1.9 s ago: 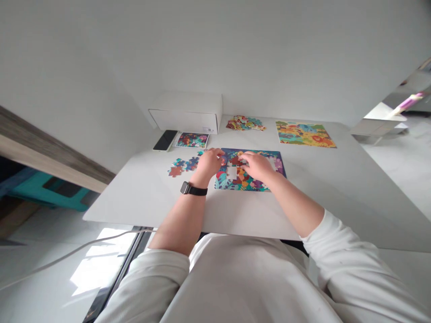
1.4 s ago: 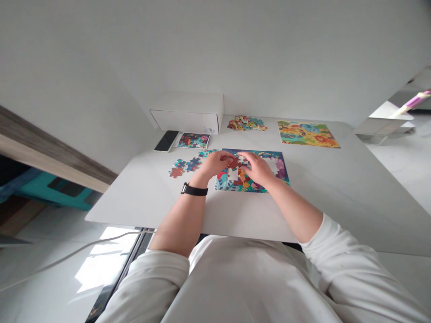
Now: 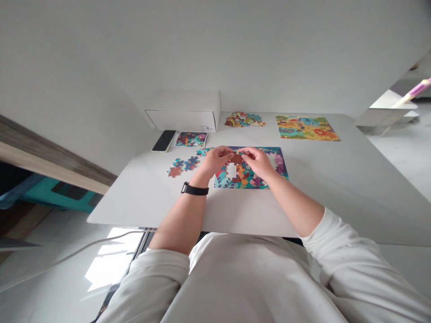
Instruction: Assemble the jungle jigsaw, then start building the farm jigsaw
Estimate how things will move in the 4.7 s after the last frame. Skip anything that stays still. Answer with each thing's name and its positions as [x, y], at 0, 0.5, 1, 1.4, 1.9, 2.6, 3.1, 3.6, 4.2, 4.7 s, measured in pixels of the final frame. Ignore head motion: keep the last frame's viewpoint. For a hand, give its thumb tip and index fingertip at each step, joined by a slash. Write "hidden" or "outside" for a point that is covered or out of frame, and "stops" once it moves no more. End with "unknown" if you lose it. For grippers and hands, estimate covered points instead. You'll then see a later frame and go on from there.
brown jigsaw piece with teal edge: [236, 157] [229, 149] [231, 152] [233, 150] [234, 150] [237, 154] [236, 160] [230, 162] stops
left hand: [234, 155]/[233, 154] [226, 145]/[224, 147] [226, 146]/[225, 148] [228, 147]/[226, 150] [230, 148]/[226, 151] [232, 156]/[232, 160] [232, 158]/[232, 158] [226, 161]/[226, 163] [228, 160]/[228, 161] [226, 165]/[227, 160]
right hand: [241, 156]/[238, 152] [244, 151]/[242, 149] [244, 153]/[242, 150] [242, 154]/[240, 152] [242, 155]/[239, 153] [242, 155]/[242, 155] [240, 159]/[239, 158] [244, 158]/[241, 157] [243, 161]/[240, 160] [241, 166]/[237, 165]

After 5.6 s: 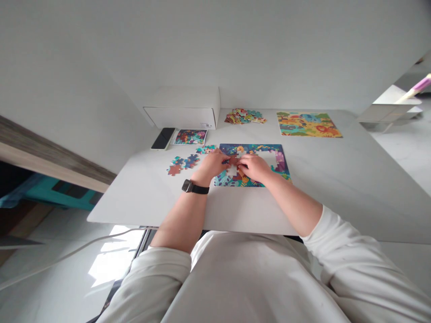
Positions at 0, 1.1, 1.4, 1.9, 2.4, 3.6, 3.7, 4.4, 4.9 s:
reddish-brown jigsaw piece: [174, 170] [174, 170] [174, 170] [174, 170] [175, 165] [238, 150] [238, 151] [231, 160] [239, 164]
left hand: [229, 165]/[230, 160] [233, 167]/[238, 163] [234, 169]/[239, 163] [231, 164]/[236, 164] [179, 156]/[178, 151] [238, 151]/[231, 152] [237, 152]/[231, 154] [234, 148]/[227, 155] [236, 160]/[234, 160]
right hand: [240, 166]/[235, 168] [248, 163]/[240, 162] [247, 164]/[240, 164] [244, 165]/[239, 165] [243, 166]/[238, 166] [257, 154]/[252, 154] [257, 156]/[252, 155] [249, 158]/[252, 165] [243, 166]/[245, 170]

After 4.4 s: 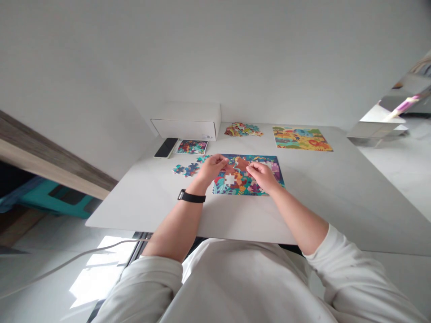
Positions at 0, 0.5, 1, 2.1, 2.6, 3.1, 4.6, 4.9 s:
reddish-brown jigsaw piece: [229, 169] [236, 173] [229, 176] stops
left hand: [232, 158]/[225, 164] [234, 169]/[232, 170] [226, 174]/[223, 176] [225, 176]/[225, 176] [224, 177]/[224, 175] [224, 175]/[224, 175] [228, 184]/[232, 179] [224, 176]/[229, 176]
right hand: [246, 168]/[248, 174] [240, 175]/[242, 179] [242, 176]/[242, 179] [242, 183]/[234, 181] [241, 183]/[234, 182] [240, 184]/[234, 181] [235, 187]/[232, 186] [236, 187]/[231, 184]

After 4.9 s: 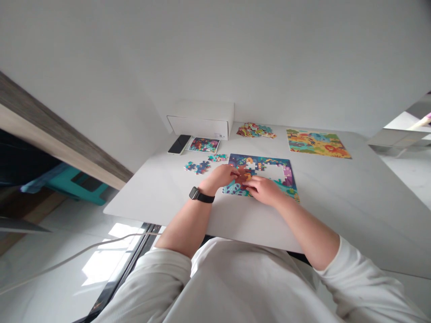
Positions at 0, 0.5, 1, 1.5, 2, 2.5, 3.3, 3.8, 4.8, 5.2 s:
teal and pink jigsaw piece: [222, 157] [222, 157] [220, 156] [226, 151] [255, 162] [259, 163] [275, 162] [280, 169] [277, 167] [269, 159]
left hand: [234, 176]/[239, 177] [216, 157]/[221, 151] [217, 159]/[222, 152] [223, 152]/[225, 149] [252, 164]/[249, 157] [257, 164]/[249, 166] [274, 163]/[266, 163] [273, 167]/[268, 171] [267, 173]/[271, 165] [260, 166]/[262, 157]
right hand: [246, 188]/[241, 185] [264, 171]/[257, 170] [265, 170]/[257, 167] [285, 157]/[279, 155] [266, 164]/[262, 164] [262, 165]/[262, 172] [308, 150]/[297, 157] [287, 162]/[281, 165] [280, 166]/[279, 168] [301, 155]/[298, 158]

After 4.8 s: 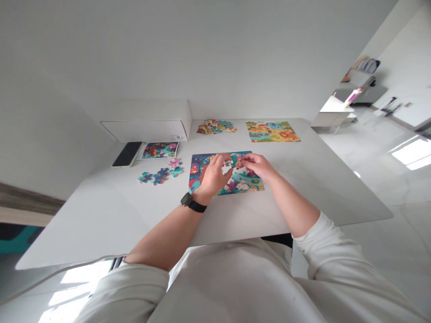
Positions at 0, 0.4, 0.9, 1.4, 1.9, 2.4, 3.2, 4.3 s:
teal and pink jigsaw piece: [236, 161] [227, 156] [231, 159] [234, 161] [236, 162] [234, 162] [237, 162] [237, 158]
left hand: [230, 169]/[232, 161] [223, 163]/[223, 154] [226, 167]/[227, 159] [229, 170]/[231, 163] [230, 170]/[232, 161] [232, 167]/[231, 159] [234, 166]/[230, 168] [234, 158]/[231, 159]
right hand: [240, 160]/[240, 161] [257, 146]/[257, 149] [256, 148]/[255, 150] [249, 159]/[247, 158] [237, 168]/[239, 168] [238, 164]/[239, 167] [240, 163]/[242, 164] [237, 166]/[240, 167]

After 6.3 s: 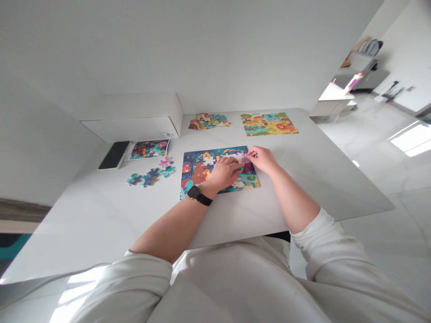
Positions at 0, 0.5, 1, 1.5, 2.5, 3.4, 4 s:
pink and purple jigsaw piece: [166, 162] [166, 162] [165, 162] [164, 162] [168, 140] [231, 144] [235, 151]
left hand: [239, 172]/[245, 168] [239, 174]/[243, 173] [184, 146]/[186, 144] [166, 164]/[162, 160] [166, 141]/[166, 146] [228, 147]/[225, 153] [228, 153]/[226, 159]
right hand: [249, 157]/[247, 156] [241, 165]/[244, 165] [243, 161]/[243, 162] [242, 161]/[242, 164] [241, 152]/[239, 153] [231, 143]/[236, 143] [235, 148]/[237, 148]

